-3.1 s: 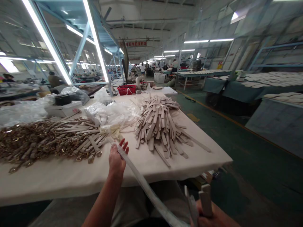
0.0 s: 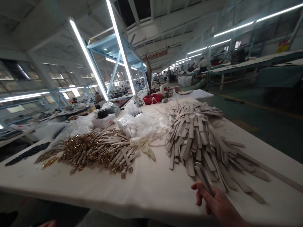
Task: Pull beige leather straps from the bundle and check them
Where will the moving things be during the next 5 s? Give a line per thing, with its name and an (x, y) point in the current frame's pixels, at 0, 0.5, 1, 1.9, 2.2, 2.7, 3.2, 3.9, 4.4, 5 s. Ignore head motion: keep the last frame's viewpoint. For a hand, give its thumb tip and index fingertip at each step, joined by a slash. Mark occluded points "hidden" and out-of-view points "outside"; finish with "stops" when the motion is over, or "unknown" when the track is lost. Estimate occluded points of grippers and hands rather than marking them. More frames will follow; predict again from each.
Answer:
beige leather strap: (204, 180) (207, 185) (206, 187) (194, 200) (194, 191) (189, 189) (193, 191) (194, 203) (202, 198) (187, 191)
beige leather strap: (207, 181) (211, 185) (210, 188) (197, 202) (197, 194) (193, 192) (196, 193) (198, 204) (201, 200) (205, 196)
clear plastic sleeve: hidden hidden hidden (168, 188) (163, 172) (156, 163) (163, 178) (165, 181) (188, 205) (153, 164)
right hand: (197, 183)/(191, 189) (201, 188)/(193, 192) (199, 187)/(193, 192) (165, 168)/(168, 171) (160, 141)/(165, 144) (151, 140)/(155, 142) (160, 135)/(162, 137) (165, 136)/(166, 145) (206, 189)/(208, 198) (196, 196)/(203, 207)

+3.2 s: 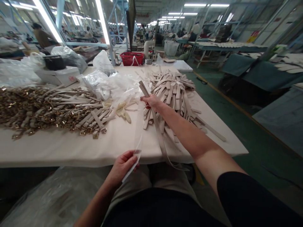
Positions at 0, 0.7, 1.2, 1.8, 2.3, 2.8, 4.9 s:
beige leather strap: (161, 143) (160, 149) (168, 146) (159, 143) (162, 145) (160, 150) (161, 175)
beige leather strap: (163, 144) (163, 150) (167, 148) (172, 144) hidden hidden (184, 203)
clear plastic sleeve: (139, 136) (140, 137) (157, 151) (130, 124) (136, 129) (140, 131) (147, 146)
left hand: (138, 156)/(140, 152) (142, 154)/(142, 158) (140, 131)/(138, 134) (136, 131)/(140, 131) (144, 135)/(147, 135) (153, 140)/(150, 140) (147, 144)/(150, 140)
right hand: (140, 98)/(142, 100) (145, 99)/(144, 108) (173, 140)/(171, 146) (165, 145)/(168, 152) (165, 149)/(165, 150) (165, 154)/(165, 162) (186, 212)/(182, 209)

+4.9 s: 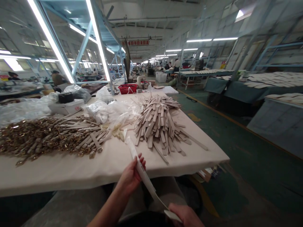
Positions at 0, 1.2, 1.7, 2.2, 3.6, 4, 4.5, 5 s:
beige leather strap: (149, 187) (154, 191) (152, 188) (152, 184) (136, 175) (135, 172) (133, 168) (133, 170)
beige leather strap: (172, 216) (179, 215) (172, 204) (164, 193) (146, 178) (146, 177) (142, 176) (142, 178)
clear plastic sleeve: (136, 160) (139, 168) (140, 166) (140, 166) (140, 180) (139, 177) (135, 172) (135, 173)
left hand: (137, 157)/(140, 154) (151, 175)/(154, 181) (158, 184)/(159, 192) (161, 188)/(162, 191) (138, 172)/(139, 173) (137, 169)/(138, 168) (140, 172)/(141, 172) (137, 170)/(139, 169)
right hand: (171, 221)/(173, 226) (172, 213)/(174, 225) unknown

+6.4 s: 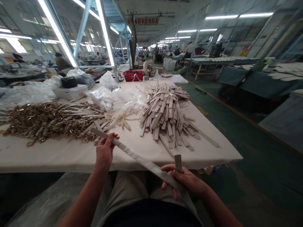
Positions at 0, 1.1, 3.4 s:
beige leather strap: (151, 166) (137, 179) (143, 182)
beige leather strap: (178, 165) (150, 159) hidden
clear plastic sleeve: (140, 160) (129, 166) (123, 196)
left hand: (113, 134)/(113, 135) (117, 132)/(122, 132) (103, 147)/(108, 147)
right hand: (172, 169)/(160, 172) (144, 167)/(146, 175) unknown

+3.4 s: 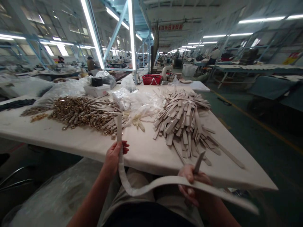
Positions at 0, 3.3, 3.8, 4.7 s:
beige leather strap: hidden (182, 157) (163, 148) (162, 147)
clear plastic sleeve: hidden (138, 109) (135, 132) (143, 131)
left hand: (122, 142)/(124, 142) (131, 116)/(129, 118) (136, 146)/(135, 150) (136, 155)/(138, 156)

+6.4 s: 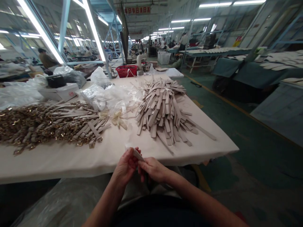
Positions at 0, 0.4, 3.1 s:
beige leather strap: (139, 157) (149, 171) (169, 172)
clear plastic sleeve: (130, 147) (133, 153) (149, 148)
left hand: (133, 148)/(134, 149) (140, 157)/(139, 158) (180, 187)/(178, 179)
right hand: (136, 161)/(139, 174) (151, 183)/(147, 181) unknown

